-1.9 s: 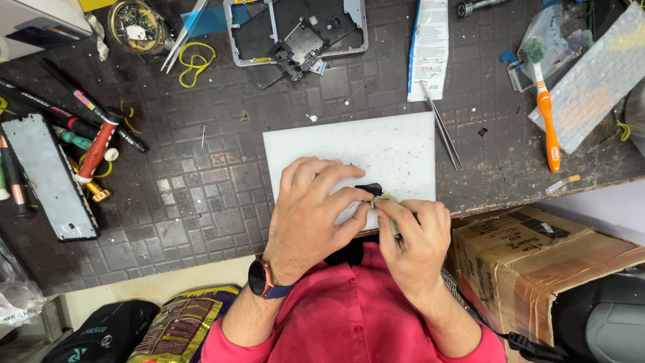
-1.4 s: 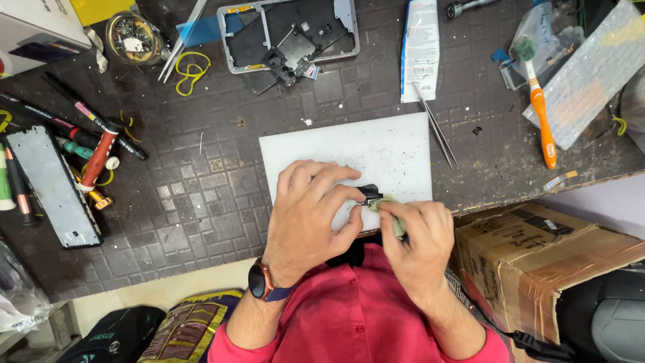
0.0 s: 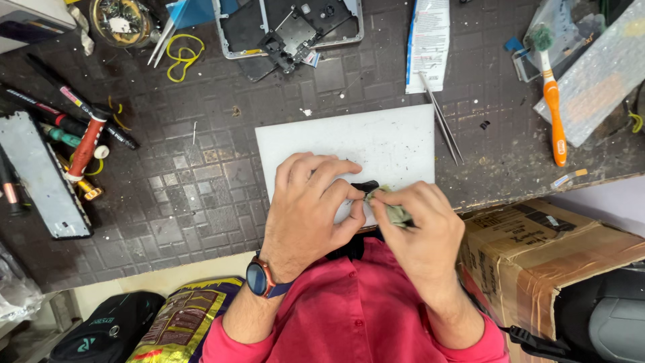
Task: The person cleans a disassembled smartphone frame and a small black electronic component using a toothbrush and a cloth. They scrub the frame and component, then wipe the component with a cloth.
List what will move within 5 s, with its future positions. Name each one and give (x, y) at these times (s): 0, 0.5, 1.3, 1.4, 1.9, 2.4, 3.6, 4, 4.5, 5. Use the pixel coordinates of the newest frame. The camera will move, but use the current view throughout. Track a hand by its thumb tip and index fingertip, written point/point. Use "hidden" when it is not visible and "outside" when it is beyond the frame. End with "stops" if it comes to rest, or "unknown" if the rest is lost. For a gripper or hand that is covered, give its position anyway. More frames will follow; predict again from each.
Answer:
pale green cloth: (392, 207) (400, 207) (388, 204) (388, 207) (387, 210) (411, 213) (395, 209) (395, 209) (400, 211) (402, 206)
left hand: (356, 201)/(350, 198) (361, 207)/(352, 200) (364, 207)/(355, 199) (364, 206)/(355, 198) (364, 206)/(355, 198) (362, 204)/(354, 197) (372, 209)/(371, 193) stops
right hand: (376, 202)/(384, 197) (385, 196)/(394, 194) (382, 210)/(382, 201) (383, 211)/(381, 201) (380, 209)/(379, 200) (403, 209)/(405, 201) (392, 207)/(391, 198) (394, 206)/(390, 197) (396, 212)/(395, 201) (395, 206)/(394, 195)

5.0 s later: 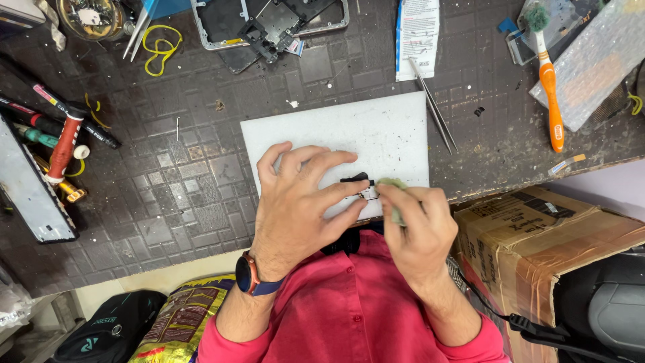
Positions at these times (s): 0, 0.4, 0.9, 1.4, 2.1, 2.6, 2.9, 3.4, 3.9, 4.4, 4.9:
left hand: (362, 204)/(361, 187) (356, 205)/(360, 189) (356, 208)/(354, 191) (352, 203)/(354, 191) (351, 204)/(353, 191) (353, 202)/(353, 192) (354, 200)/(351, 195) stops
right hand: (387, 197)/(385, 185) (390, 208)/(394, 199) (376, 211)/(367, 196) (376, 219)/(365, 200) (372, 226)/(363, 199) (380, 220)/(378, 190) (384, 222)/(382, 200) (393, 207)/(392, 197) (377, 213)/(372, 190) (373, 223)/(370, 190) (370, 231)/(374, 191)

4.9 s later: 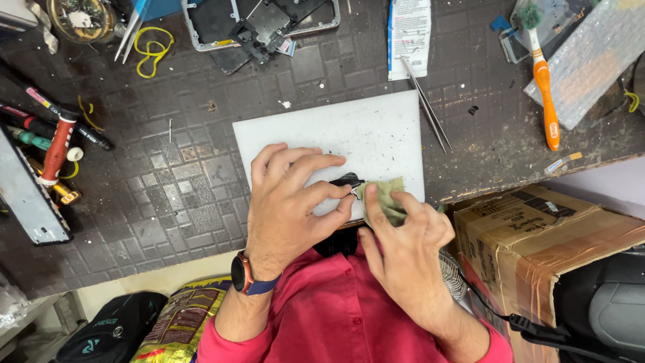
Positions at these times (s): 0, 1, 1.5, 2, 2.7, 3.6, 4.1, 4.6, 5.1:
pale green cloth: (386, 198) (371, 196) (372, 206) (370, 193) (369, 198) (369, 202) (375, 198) (374, 193) (383, 199)
left hand: (349, 197)/(338, 196) (346, 199)/(340, 178) (346, 202)/(336, 192) (345, 199)/(334, 194) (344, 197)/(334, 190) (340, 193)/(348, 180) (344, 193)/(346, 180) (344, 196)/(340, 183) (344, 195)/(339, 189)
right hand: (363, 231)/(366, 191) (346, 228)/(355, 182) (345, 246)/(361, 198) (339, 231)/(355, 184) (345, 242)/(354, 195) (349, 242)/(359, 200) (345, 239)/(352, 199) (348, 237)/(350, 199) (354, 243)/(365, 205)

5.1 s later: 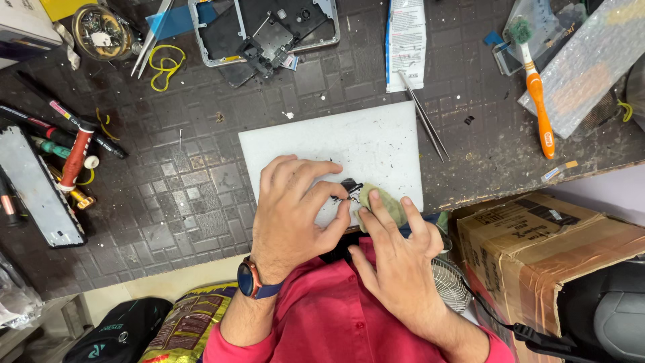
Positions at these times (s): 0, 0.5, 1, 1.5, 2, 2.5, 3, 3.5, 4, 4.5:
pale green cloth: (382, 205) (378, 205) (377, 206) (373, 203) (375, 205) (371, 204) stops
right hand: (355, 249)/(365, 211) (356, 242)/(357, 208) (352, 245)/(353, 210) (353, 244)/(357, 211) (356, 242)/(355, 211) (351, 240)/(354, 208) (357, 241)/(360, 212) (360, 240)/(356, 215) (358, 235)/(361, 211) (364, 241)/(359, 229)

